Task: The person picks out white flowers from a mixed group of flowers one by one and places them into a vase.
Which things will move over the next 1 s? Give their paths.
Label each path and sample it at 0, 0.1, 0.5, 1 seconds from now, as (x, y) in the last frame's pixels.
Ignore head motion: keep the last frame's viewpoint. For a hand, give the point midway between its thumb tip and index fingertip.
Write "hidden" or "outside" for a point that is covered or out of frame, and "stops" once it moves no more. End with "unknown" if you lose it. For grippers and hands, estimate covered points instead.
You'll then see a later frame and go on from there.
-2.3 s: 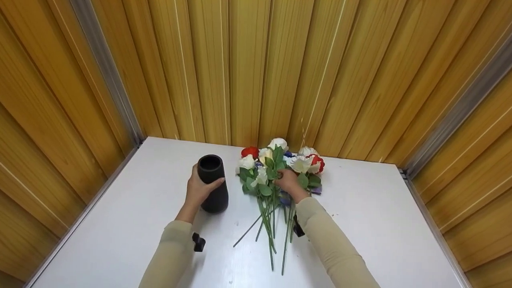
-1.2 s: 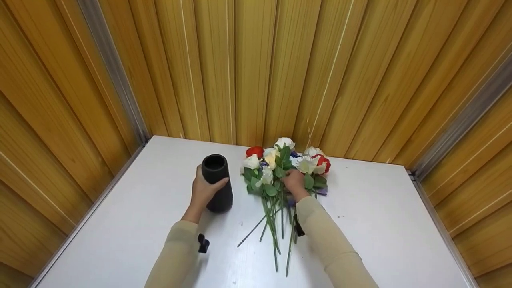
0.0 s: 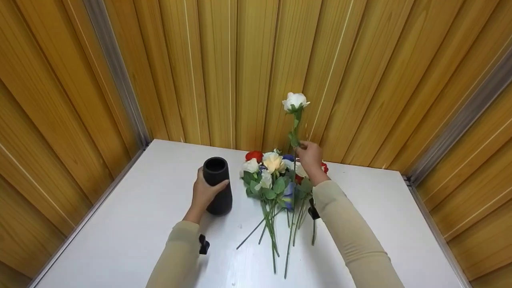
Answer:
white rose with pointed petals: (295, 102) (299, 95) (302, 62) (273, 40)
right hand: (301, 148) (302, 143) (297, 118) (260, 108)

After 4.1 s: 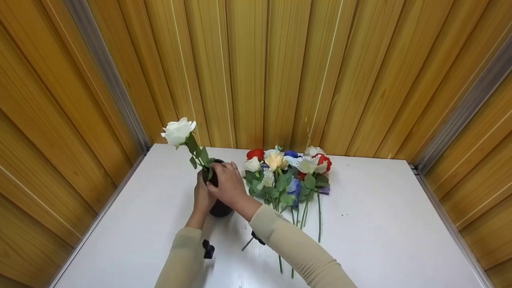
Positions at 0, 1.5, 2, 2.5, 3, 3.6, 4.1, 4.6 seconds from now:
white rose with long leafy stem: (314, 151) (314, 151) (314, 151) (314, 151) (315, 151) (316, 149) (326, 141) (331, 126)
red rose: (325, 162) (325, 162) (325, 162) (325, 162) (325, 162) (324, 154) (313, 143) (314, 158)
right hand: (214, 177) (307, 174) (325, 196) (325, 203) (327, 199) (332, 193) (329, 181) (331, 172)

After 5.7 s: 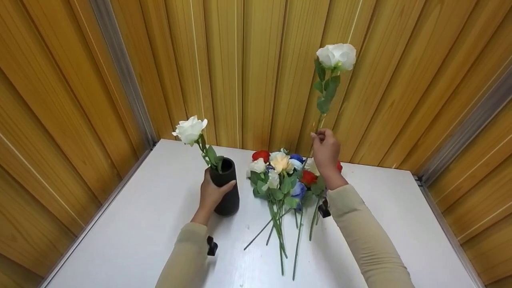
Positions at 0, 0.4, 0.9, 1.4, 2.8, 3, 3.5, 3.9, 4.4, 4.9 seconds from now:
white rose with long leafy stem: (337, 58) (317, 36) (285, 22) (275, 33) (233, 78) (235, 77) (230, 81) (212, 93) (216, 95) (241, 103)
right hand: (318, 136) (297, 124) (265, 123) (251, 128) (235, 154) (235, 154) (234, 156) (233, 162) stops

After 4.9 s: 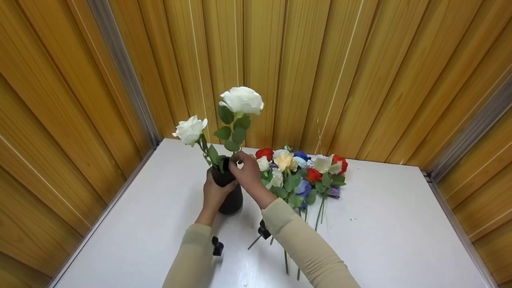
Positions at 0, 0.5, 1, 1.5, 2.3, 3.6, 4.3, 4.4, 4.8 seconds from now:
white rose with long leafy stem: (242, 101) (257, 124) (255, 124) (256, 138) stops
large white rose: (262, 163) (262, 163) (262, 163) (262, 163) (262, 163) hidden (245, 167) stops
right hand: (236, 164) (235, 160) (234, 161) (267, 167) (286, 205) unknown

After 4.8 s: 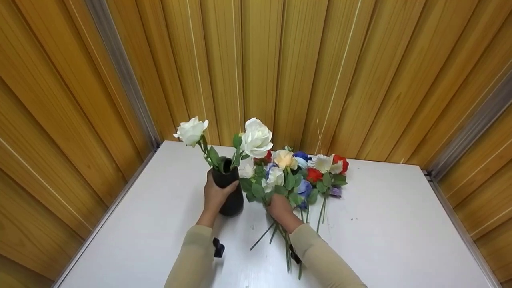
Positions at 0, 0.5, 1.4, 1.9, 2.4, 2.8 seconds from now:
large white rose: (246, 168) (247, 167) (275, 131) (292, 120) (312, 106) hidden
right hand: (276, 211) (278, 210) (285, 184) (292, 174) (300, 162) unknown

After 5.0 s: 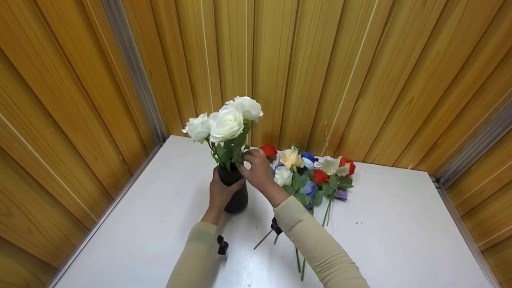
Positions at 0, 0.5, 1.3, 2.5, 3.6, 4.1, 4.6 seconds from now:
large white rose: (226, 126) (216, 133) (215, 141) stops
white lily-like flower: (330, 166) (330, 166) (330, 166) (330, 166) (322, 157) (322, 158) (317, 153)
right hand: (243, 165) (243, 168) (301, 165) (334, 209) (340, 199) (348, 196) (334, 196)

